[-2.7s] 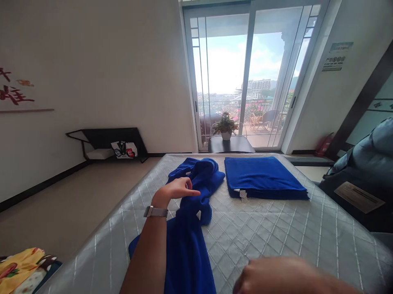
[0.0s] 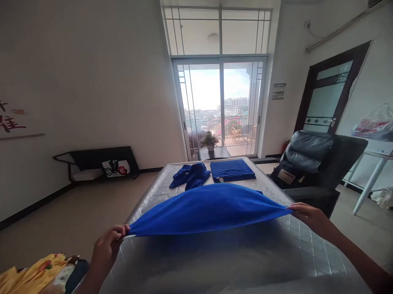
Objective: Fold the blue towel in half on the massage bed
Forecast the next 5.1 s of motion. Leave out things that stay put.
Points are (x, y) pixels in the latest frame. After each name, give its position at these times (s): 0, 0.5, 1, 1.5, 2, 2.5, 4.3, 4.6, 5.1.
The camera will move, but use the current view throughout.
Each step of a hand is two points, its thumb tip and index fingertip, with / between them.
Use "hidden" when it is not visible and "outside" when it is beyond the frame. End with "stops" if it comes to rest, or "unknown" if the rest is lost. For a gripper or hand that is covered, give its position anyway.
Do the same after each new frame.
blue towel: (210, 209) (215, 225) stops
left hand: (127, 224)/(122, 238) (141, 253)/(139, 254) (147, 233)/(149, 232) (183, 208)/(183, 201) (165, 210)/(161, 204) (211, 206)/(210, 200) (163, 210)/(158, 204) (163, 209)/(158, 204) (212, 206)/(212, 199)
right hand: (289, 211)/(287, 213) (295, 235)/(290, 237) (267, 215)/(265, 217) (236, 202)/(235, 196) stops

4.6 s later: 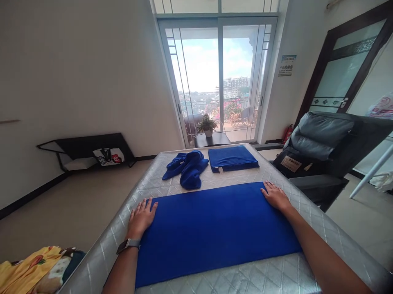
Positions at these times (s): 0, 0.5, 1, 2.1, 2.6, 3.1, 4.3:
left hand: (155, 205)/(149, 198) (211, 201)/(210, 193) (187, 202)/(185, 194) (202, 217)/(201, 202) (163, 254)/(158, 233) (148, 264)/(143, 244) (155, 244)/(155, 229)
right hand: (262, 189)/(264, 183) (216, 200)/(214, 191) (231, 196)/(232, 187) (225, 212)/(224, 200) (255, 234)/(253, 216) (285, 231)/(284, 216) (269, 217)/(269, 203)

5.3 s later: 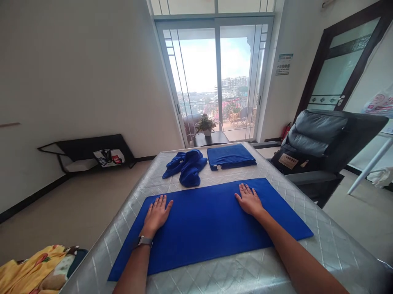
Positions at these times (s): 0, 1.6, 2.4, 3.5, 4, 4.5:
left hand: (171, 204)/(165, 197) (155, 201)/(149, 195) (158, 199)/(154, 193) (182, 199)/(183, 191) (152, 203)/(151, 196) (161, 196)/(162, 190)
right hand: (236, 194)/(240, 185) (260, 185)/(260, 179) (260, 183)/(260, 177) (240, 189)/(241, 181) (257, 186)/(260, 179) (249, 186)/(247, 177)

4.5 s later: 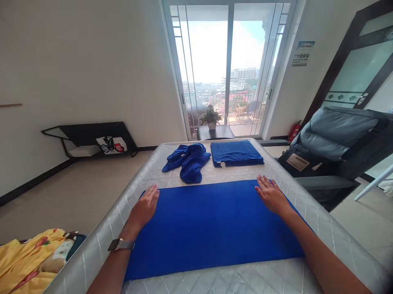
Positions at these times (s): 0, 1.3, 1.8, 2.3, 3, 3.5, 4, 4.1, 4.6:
left hand: (159, 192)/(160, 185) (197, 231)/(195, 211) (162, 247)/(165, 227) (143, 238)/(142, 219) (176, 201)/(170, 192) (152, 199)/(143, 193) (178, 195)/(173, 186) (199, 196)/(196, 186) (203, 196)/(202, 187)
right hand: (256, 188)/(254, 178) (230, 222)/(230, 205) (264, 231)/(266, 212) (279, 224)/(280, 206) (222, 205)/(226, 192) (268, 191)/(274, 184) (234, 193)/(233, 184) (219, 195)/(219, 185) (220, 195)/(221, 185)

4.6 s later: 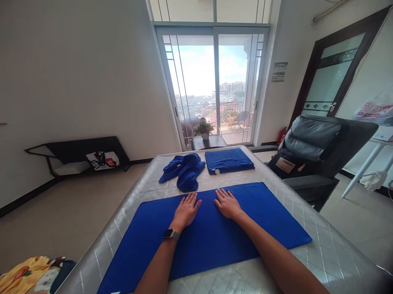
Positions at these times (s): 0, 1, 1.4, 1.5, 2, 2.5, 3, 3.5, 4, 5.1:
left hand: (200, 202)/(198, 193) (154, 205)/(150, 199) (152, 207)/(147, 200) (152, 207)/(147, 200) (142, 208)/(146, 195) (162, 210)/(170, 198) (209, 199)/(206, 192) (189, 204)/(185, 195) (153, 207)/(148, 201) (210, 210)/(208, 199)
right hand: (216, 199)/(216, 190) (257, 189)/(259, 182) (258, 190)/(259, 182) (258, 189)/(259, 182) (260, 189)/(253, 178) (258, 192)/(244, 183) (209, 202)/(208, 192) (235, 195)/(236, 186) (257, 190)/(259, 183) (207, 206)/(208, 195)

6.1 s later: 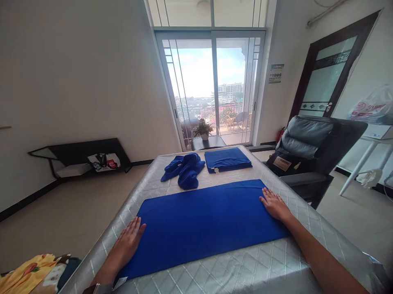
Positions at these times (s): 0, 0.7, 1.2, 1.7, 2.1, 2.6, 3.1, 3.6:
left hand: (142, 230)/(140, 219) (213, 242)/(212, 220) (137, 262)/(140, 245) unknown
right hand: (261, 198)/(263, 190) (211, 233)/(211, 215) (273, 221)/(273, 207) (257, 208)/(255, 197) (210, 210)/(211, 199) (222, 204)/(223, 193) (260, 194)/(263, 186) (239, 193)/(237, 186)

